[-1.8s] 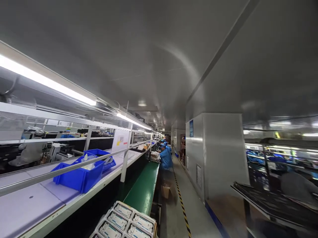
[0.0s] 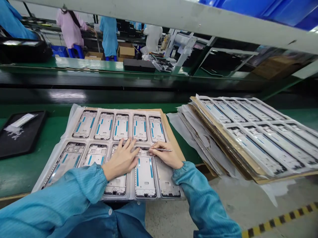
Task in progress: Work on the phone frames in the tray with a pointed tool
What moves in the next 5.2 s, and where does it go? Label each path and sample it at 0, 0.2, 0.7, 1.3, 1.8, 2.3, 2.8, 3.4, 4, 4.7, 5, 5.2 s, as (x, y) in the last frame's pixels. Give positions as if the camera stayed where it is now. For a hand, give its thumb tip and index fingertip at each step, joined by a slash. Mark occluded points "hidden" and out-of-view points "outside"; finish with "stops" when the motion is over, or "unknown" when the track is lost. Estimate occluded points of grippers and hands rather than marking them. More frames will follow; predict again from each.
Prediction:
metal tweezers: (160, 150) (160, 151) (168, 148) (164, 144) (166, 143) (168, 142) (173, 184) (155, 215) outside outside outside outside
left hand: (137, 158)/(139, 150) (134, 158)/(138, 148) (127, 153)/(128, 141) (3, 143)/(4, 142) (21, 140)/(21, 142) (9, 145)/(6, 148) (62, 167)/(50, 147) (95, 202)/(83, 187) (93, 210)/(99, 211) (112, 218)/(114, 229) (113, 229)/outside outside
right hand: (149, 150)/(152, 152) (150, 149)/(153, 153) (152, 146)/(155, 149) (151, 142)/(154, 145) (153, 140)/(155, 143) (155, 146)/(157, 144) (154, 178)/(160, 186) (137, 224)/(148, 223) (174, 224)/outside outside outside outside

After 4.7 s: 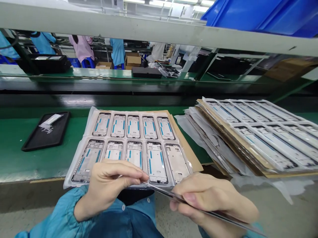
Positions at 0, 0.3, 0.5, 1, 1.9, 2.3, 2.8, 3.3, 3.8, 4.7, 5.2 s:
metal tweezers: (199, 206) (200, 215) (210, 228) outside (245, 192) (212, 162) (191, 148) (188, 148) (189, 150) (189, 153) (187, 152)
phone frame with blue strips: (177, 163) (177, 163) (177, 163) (177, 163) (172, 169) (176, 169) stops
left hand: (143, 178)/(148, 178) (144, 184)/(154, 184) (150, 194)/(163, 197) (192, 222)/(206, 199) (180, 171)/(181, 173) (173, 172)/(167, 173) (168, 158)/(163, 145) (167, 157)/(166, 148) (166, 158)/(166, 148) (164, 159)/(164, 149) (163, 159)/(164, 149)
right hand: (176, 202)/(183, 205) (177, 207)/(186, 214) (188, 220)/(200, 232) outside (235, 185)/(238, 192) (205, 159)/(209, 165) (180, 148)/(183, 151) (178, 147)/(180, 150) (178, 148)/(181, 151) (178, 151)/(180, 154) (178, 151)/(179, 154)

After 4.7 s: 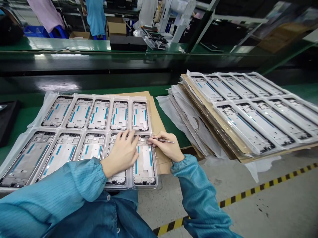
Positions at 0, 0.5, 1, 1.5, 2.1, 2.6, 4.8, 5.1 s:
metal tweezers: (161, 140) (160, 140) (162, 139) (160, 137) (161, 139) (161, 140) (146, 132) (168, 140)
clear plastic tray of phone frames: (95, 134) (95, 134) (95, 134) (95, 134) (95, 134) (95, 134) (108, 137) (100, 138)
phone frame with blue strips: (144, 161) (144, 161) (144, 161) (144, 161) (144, 161) (144, 161) (150, 156) (138, 151)
right hand: (149, 140)/(152, 141) (149, 139)/(152, 142) (149, 138)/(153, 140) (148, 136)/(153, 140) (149, 139)/(152, 141) (149, 139)/(151, 141) (146, 138)/(144, 134) (162, 138)/(166, 145)

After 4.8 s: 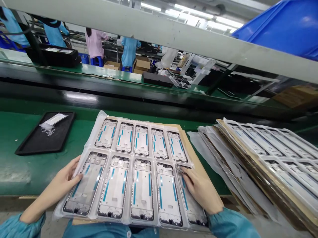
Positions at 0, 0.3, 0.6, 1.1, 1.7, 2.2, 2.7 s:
metal tweezers: (186, 168) (211, 184) (214, 182) (228, 184) (222, 184) stops
clear plastic tray of phone frames: (142, 162) (143, 164) (150, 163) stops
phone frame with blue strips: (192, 198) (192, 192) (199, 188) (205, 193) (198, 192) (201, 191) (204, 192)
right hand: (187, 175)/(182, 169) (205, 180)/(206, 188) (204, 179)/(208, 186) (208, 183)/(209, 182) (202, 185)/(202, 182) stops

